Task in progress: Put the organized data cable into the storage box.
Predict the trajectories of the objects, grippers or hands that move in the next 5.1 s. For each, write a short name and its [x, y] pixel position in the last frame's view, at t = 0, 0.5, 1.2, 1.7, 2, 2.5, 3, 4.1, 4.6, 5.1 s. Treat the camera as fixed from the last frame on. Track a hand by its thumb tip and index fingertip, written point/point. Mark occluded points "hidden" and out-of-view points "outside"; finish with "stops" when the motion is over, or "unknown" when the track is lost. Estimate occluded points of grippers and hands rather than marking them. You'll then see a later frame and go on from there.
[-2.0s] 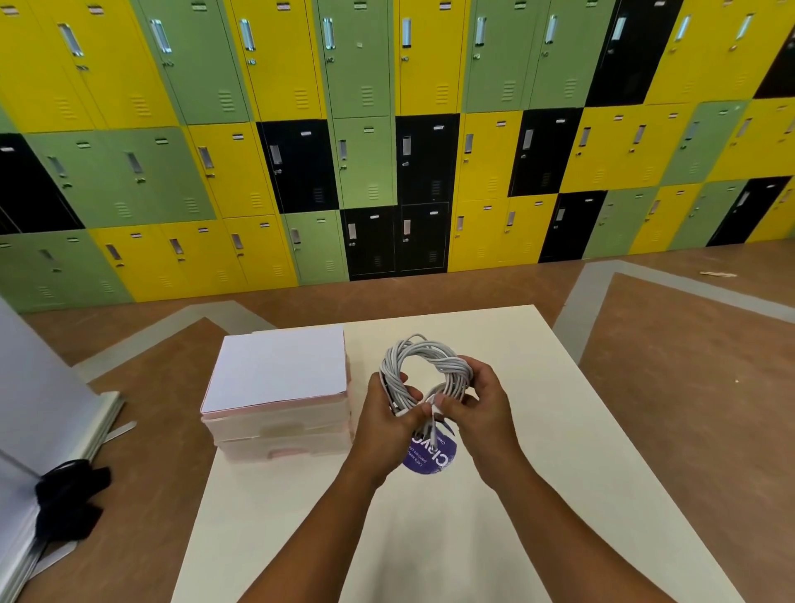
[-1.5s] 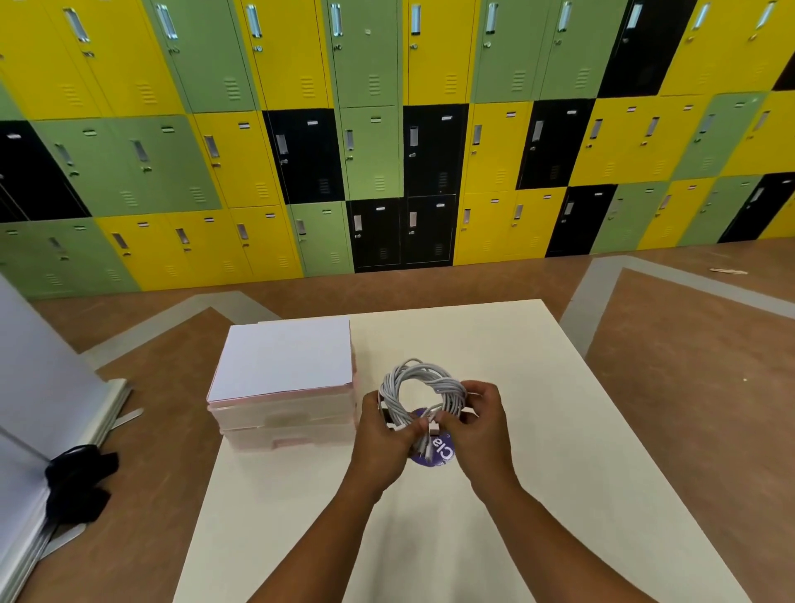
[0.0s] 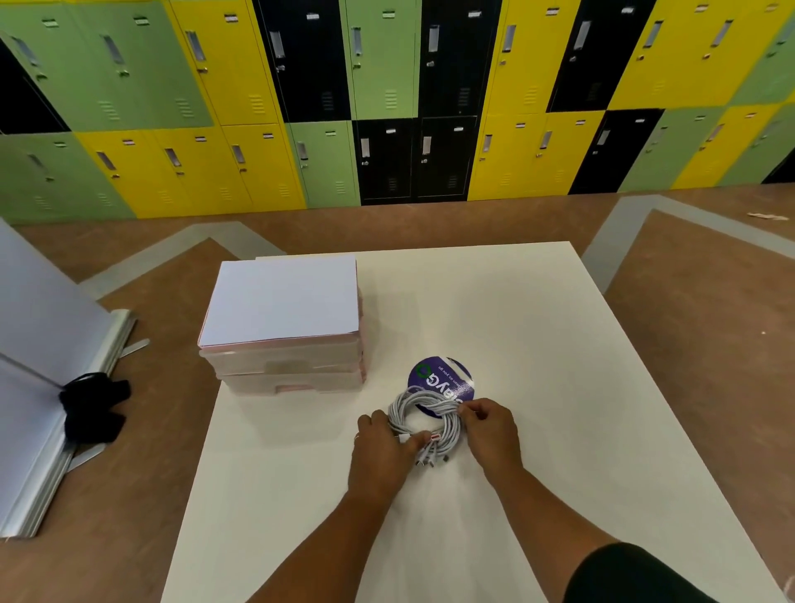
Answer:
clear plastic drawer: [293, 382] [293, 382] [293, 382] [294, 380] [295, 379] [291, 391] [283, 418] [262, 428] stops
left hand: [428, 430]/[395, 424] [376, 435]/[365, 431] [279, 411]/[282, 405] [227, 387]/[210, 376] [228, 372]/[221, 372] [224, 381]/[220, 392] [219, 427]/[210, 436] [262, 383]/[236, 406] [401, 396]/[394, 376] [408, 412]/[403, 397]
right hand: [460, 405]/[456, 411] [479, 417]/[475, 416] [408, 388]/[401, 383] [356, 387]/[360, 373] [351, 376]/[357, 364] [351, 372]/[356, 378] [359, 413]/[362, 418] [409, 384]/[409, 400] [448, 416]/[464, 411] [454, 434]/[456, 417]

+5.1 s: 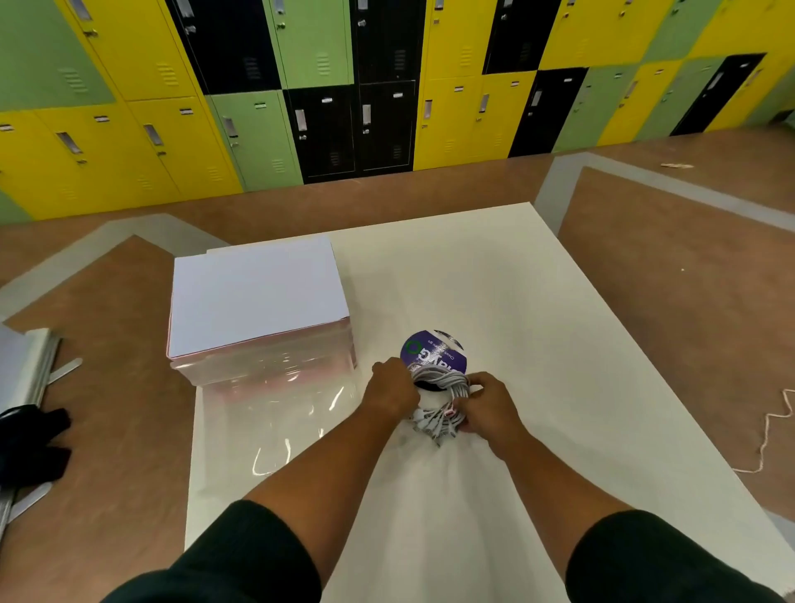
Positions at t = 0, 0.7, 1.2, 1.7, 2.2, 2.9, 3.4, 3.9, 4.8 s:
coiled grey data cable: [439, 399] [442, 378] [342, 385] [283, 417] [280, 418] [285, 415] [288, 415] [284, 414] [281, 418]
left hand: [408, 391]/[399, 377] [432, 366]/[410, 355] [328, 374]/[323, 372] [276, 408]/[264, 402] [292, 400]/[268, 387] [305, 425]/[275, 393] [307, 444]/[276, 397] [276, 422]/[280, 411] [286, 427]/[287, 421]
right hand: [458, 405]/[458, 388] [463, 378]/[469, 370] [379, 367]/[383, 355] [313, 414]/[326, 374] [301, 421]/[308, 397] [296, 446]/[307, 396] [328, 422]/[311, 398] [287, 438]/[289, 434] [312, 420]/[304, 407]

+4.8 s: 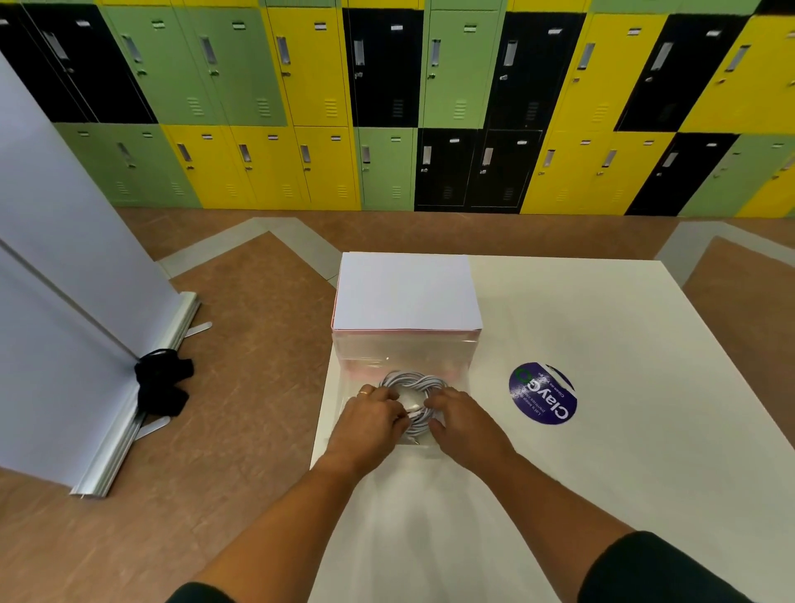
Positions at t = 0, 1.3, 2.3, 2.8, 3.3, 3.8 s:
coiled grey data cable: [411, 402] [409, 367] [409, 367] hidden hidden hidden
clear plastic drawer: [405, 410] [406, 392] [407, 371] stops
left hand: [408, 412]/[407, 408] [363, 420]/[339, 387] [365, 371]/[344, 347] [365, 362]/[353, 347] [360, 364]/[354, 351] [358, 381]/[342, 362]
right hand: [431, 413]/[424, 400] [449, 419]/[468, 388] [449, 374]/[465, 345] [452, 362]/[462, 349] [450, 364]/[462, 350] [455, 395]/[476, 358]

